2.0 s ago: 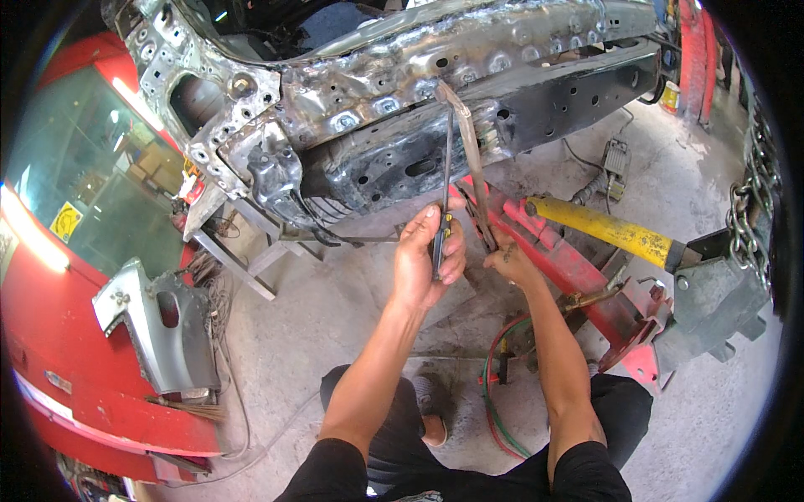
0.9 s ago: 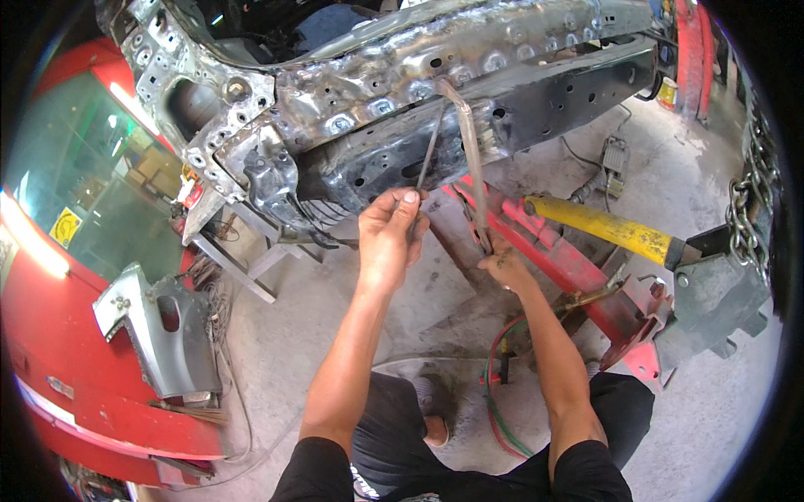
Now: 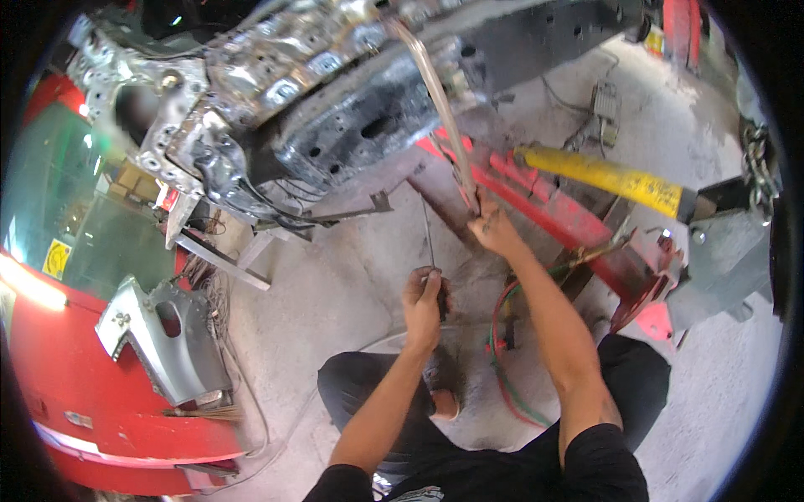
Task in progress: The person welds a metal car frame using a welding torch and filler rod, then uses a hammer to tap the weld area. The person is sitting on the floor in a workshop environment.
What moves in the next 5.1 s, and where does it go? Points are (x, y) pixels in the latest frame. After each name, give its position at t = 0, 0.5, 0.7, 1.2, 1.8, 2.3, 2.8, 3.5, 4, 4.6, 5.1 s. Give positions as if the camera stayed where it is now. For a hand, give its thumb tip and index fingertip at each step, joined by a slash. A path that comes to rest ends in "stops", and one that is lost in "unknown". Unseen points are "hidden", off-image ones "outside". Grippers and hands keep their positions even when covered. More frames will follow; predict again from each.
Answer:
screwdriver with black and yellow handle: (432, 261) (442, 240) (452, 242) (453, 243) (384, 185) (386, 150) (404, 155) (401, 151) (400, 150) (438, 269) (449, 285)
long rusty locking clamp pliers: (446, 119) (412, 126) (413, 125) (409, 121) (427, 115) (427, 117) (424, 119) (416, 120) (421, 115) (428, 112) (436, 116)
left hand: (435, 271)/(437, 271) (452, 242)/(456, 244) (459, 241)/(463, 242) (458, 244)/(462, 245) (390, 217)/(400, 215) (379, 161)/(401, 166) (395, 160)/(419, 167) (392, 161)/(418, 163) (392, 159)/(418, 166) (434, 281)/(443, 287) (453, 291)/(449, 279)
right hand: (471, 223)/(471, 190) (461, 219)/(456, 183) (465, 216)/(459, 182) (460, 207)/(455, 175) (467, 210)/(458, 177) (469, 210)/(461, 175) (464, 212)/(458, 169) (454, 202)/(458, 184) stops

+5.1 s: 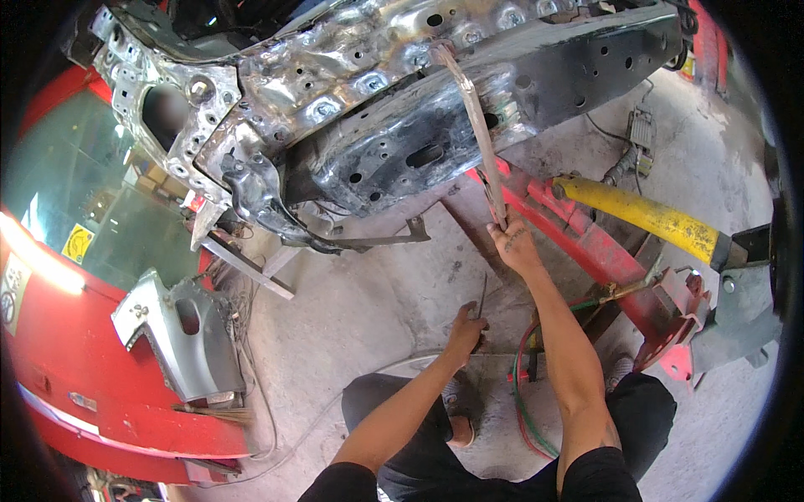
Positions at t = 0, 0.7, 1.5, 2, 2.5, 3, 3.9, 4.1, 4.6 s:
screwdriver with black and yellow handle: (480, 311) (479, 287) (474, 269) (453, 244) (455, 252) (477, 254) (474, 256) (473, 259) (472, 265)
long rusty locking clamp pliers: (481, 138) (474, 134) (457, 134) (508, 131) (505, 128) (508, 126) (506, 126) stops
left hand: (484, 318)/(480, 305) (485, 293)/(488, 288) (477, 262)/(483, 257) (466, 255)/(469, 243) (470, 267)/(470, 254) (486, 265)/(486, 251) (485, 268)/(485, 254) (484, 271)/(485, 258) (483, 276)/(485, 264)
right hand: (490, 225)/(497, 213) (480, 226)/(488, 210) (465, 232)/(469, 211) (481, 226)/(483, 199) (480, 227)/(481, 195) (491, 225)/(498, 189) (490, 225)/(492, 196) (489, 220)/(492, 207) (482, 214)/(491, 208)

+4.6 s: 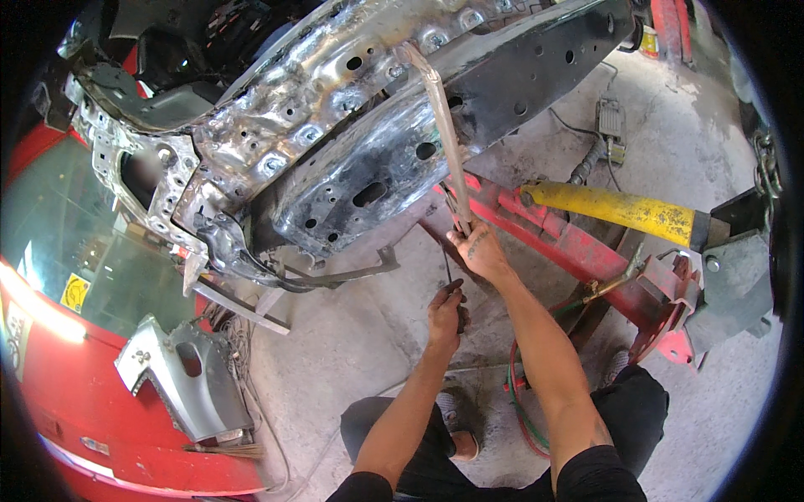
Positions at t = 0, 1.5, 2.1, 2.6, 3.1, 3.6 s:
screwdriver with black and yellow handle: (450, 284) (444, 309) (446, 331) (441, 334) (458, 328) (472, 333)
long rusty locking clamp pliers: (450, 146) (459, 133) (455, 169) stops
brass welding torch with hoses: (612, 285) (612, 285) (615, 286) (616, 283) (600, 273) (560, 368)
left hand: (460, 293)/(461, 282) (450, 319)/(439, 305) (451, 339)/(446, 329) (444, 346)/(445, 334) (467, 345)/(465, 337) (487, 377)/(482, 364)
right hand: (450, 233)/(459, 226) (444, 222)/(462, 212) (608, 276)/(621, 276) (583, 293)/(616, 288) (578, 316)/(591, 292) (560, 444)/(567, 402)

